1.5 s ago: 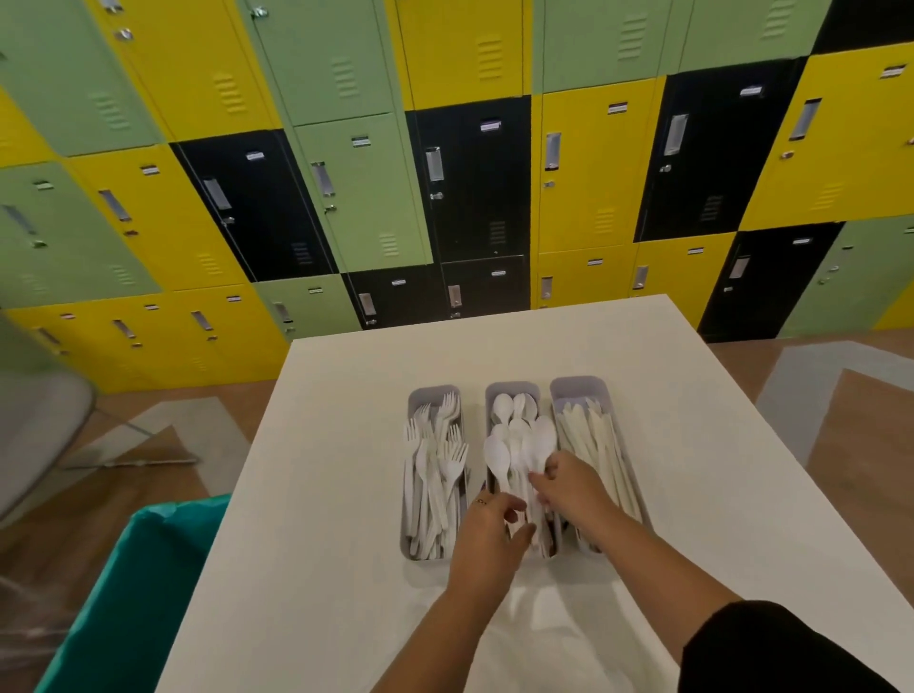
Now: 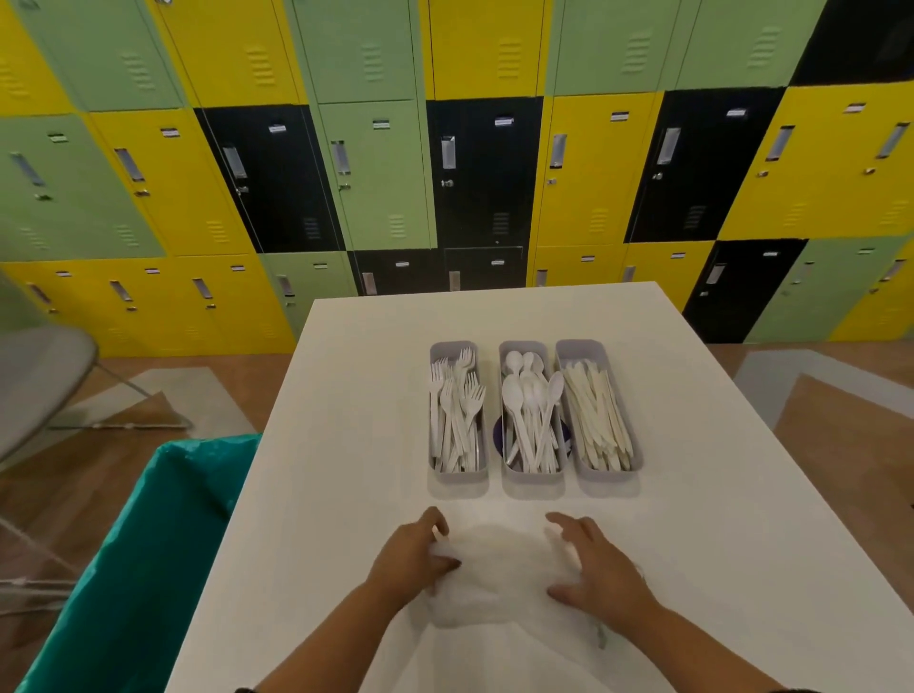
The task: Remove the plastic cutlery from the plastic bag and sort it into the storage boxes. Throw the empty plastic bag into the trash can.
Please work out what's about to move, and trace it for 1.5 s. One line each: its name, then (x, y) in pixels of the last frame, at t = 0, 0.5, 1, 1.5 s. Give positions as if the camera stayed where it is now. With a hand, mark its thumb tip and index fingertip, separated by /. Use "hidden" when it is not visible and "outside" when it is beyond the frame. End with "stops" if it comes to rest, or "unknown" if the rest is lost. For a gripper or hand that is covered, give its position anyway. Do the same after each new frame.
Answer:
translucent plastic bag: (507, 579) (545, 556) (514, 482) (386, 495)
left hand: (456, 559)/(447, 540) (514, 545)/(527, 485) (490, 458)/(520, 440) (375, 495)/(337, 451)
right hand: (546, 586)/(541, 520) (535, 546)/(529, 548) (496, 474)/(516, 433) (385, 483)/(392, 415)

